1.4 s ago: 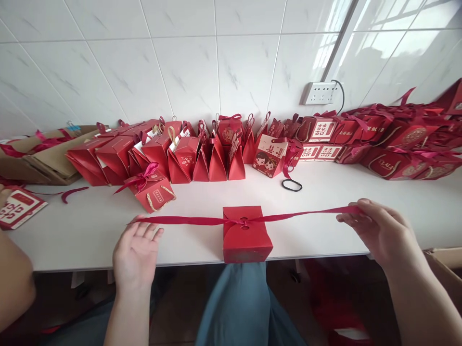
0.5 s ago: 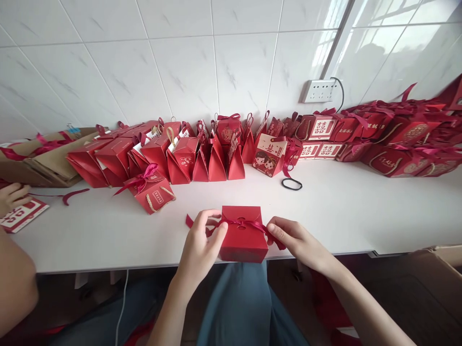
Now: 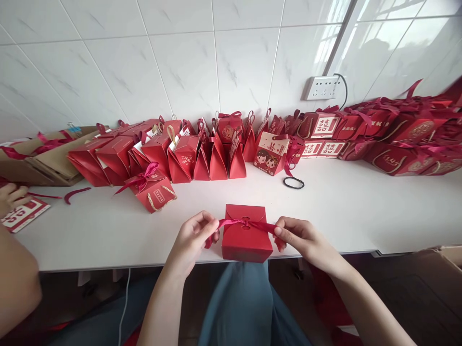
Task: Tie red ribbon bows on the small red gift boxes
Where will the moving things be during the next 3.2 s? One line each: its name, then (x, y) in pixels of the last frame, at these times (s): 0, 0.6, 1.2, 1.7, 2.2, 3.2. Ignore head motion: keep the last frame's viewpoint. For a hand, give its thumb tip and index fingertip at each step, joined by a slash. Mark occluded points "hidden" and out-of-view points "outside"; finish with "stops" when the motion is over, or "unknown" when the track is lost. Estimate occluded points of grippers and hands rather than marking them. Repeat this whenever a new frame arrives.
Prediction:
left hand: (220, 220)/(212, 228) (212, 225)/(219, 225) (215, 215)/(220, 229) (227, 225)/(214, 243) (227, 227)/(216, 247) (194, 235)/(199, 281)
right hand: (273, 227)/(280, 244) (274, 222)/(279, 239) (278, 214)/(276, 242) (270, 222)/(284, 243) (273, 224)/(286, 245) (269, 307)/(295, 341)

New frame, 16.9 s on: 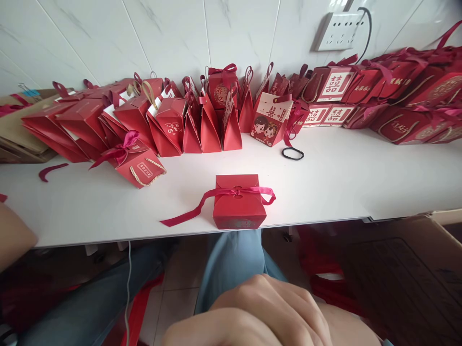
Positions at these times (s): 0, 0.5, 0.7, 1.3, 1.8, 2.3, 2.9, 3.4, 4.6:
red satin ribbon: (238, 191) (238, 191) (238, 191) (239, 193) (239, 196) (240, 194) (230, 193) (228, 185) (234, 184)

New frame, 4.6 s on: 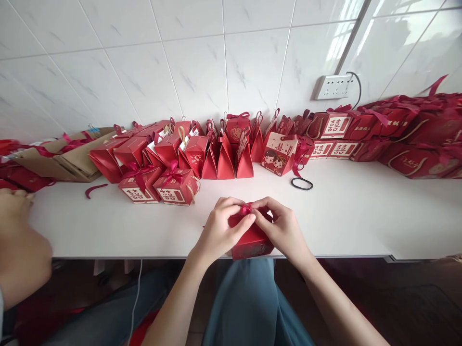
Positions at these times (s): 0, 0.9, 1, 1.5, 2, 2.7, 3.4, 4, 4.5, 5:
red satin ribbon: (246, 210) (249, 214) (248, 214) (250, 221) (248, 223) (249, 222) (250, 223) (242, 223) (254, 221) (261, 225)
left hand: (251, 214)/(253, 218) (243, 207)/(247, 224) (243, 207)/(248, 223) (237, 213)/(237, 225) (230, 225)/(229, 239) (230, 222)/(230, 236) (227, 221)/(229, 236) (230, 219)/(219, 232) (230, 225)/(243, 222) (231, 228)/(254, 226)
right hand: (251, 210)/(248, 212) (252, 222)/(250, 221) (252, 221)/(249, 221) (263, 220)/(261, 225) (275, 221)/(273, 223) (261, 219)/(276, 235) (272, 217)/(277, 232) (233, 211)/(233, 212) (242, 205)/(246, 211) (277, 222)/(286, 241)

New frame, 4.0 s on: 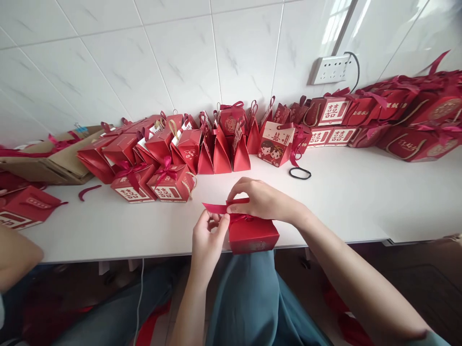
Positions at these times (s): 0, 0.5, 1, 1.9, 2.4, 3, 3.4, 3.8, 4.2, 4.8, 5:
red satin ribbon: (242, 215) (252, 214) (257, 217) (251, 214) (250, 216) (251, 218) (252, 217) (253, 219) (251, 218) (256, 214) (255, 214)
left hand: (227, 214)/(217, 227) (228, 220)/(240, 216) (229, 223)/(252, 219) (230, 219)/(254, 201) (235, 222)/(251, 201) (239, 223)/(251, 203) (229, 224)/(222, 215) (230, 225)/(225, 240) (229, 224)/(222, 239) (244, 213)/(248, 215) (242, 214)/(254, 208)
right hand: (230, 206)/(230, 206) (239, 198)/(244, 204) (275, 214)/(285, 232) (265, 183)/(274, 199) (264, 226)/(284, 238) (276, 213)/(286, 222) (274, 214)/(283, 224) (276, 211)/(288, 222) (276, 209)/(290, 221) (264, 188)/(267, 201) (244, 189)/(256, 196)

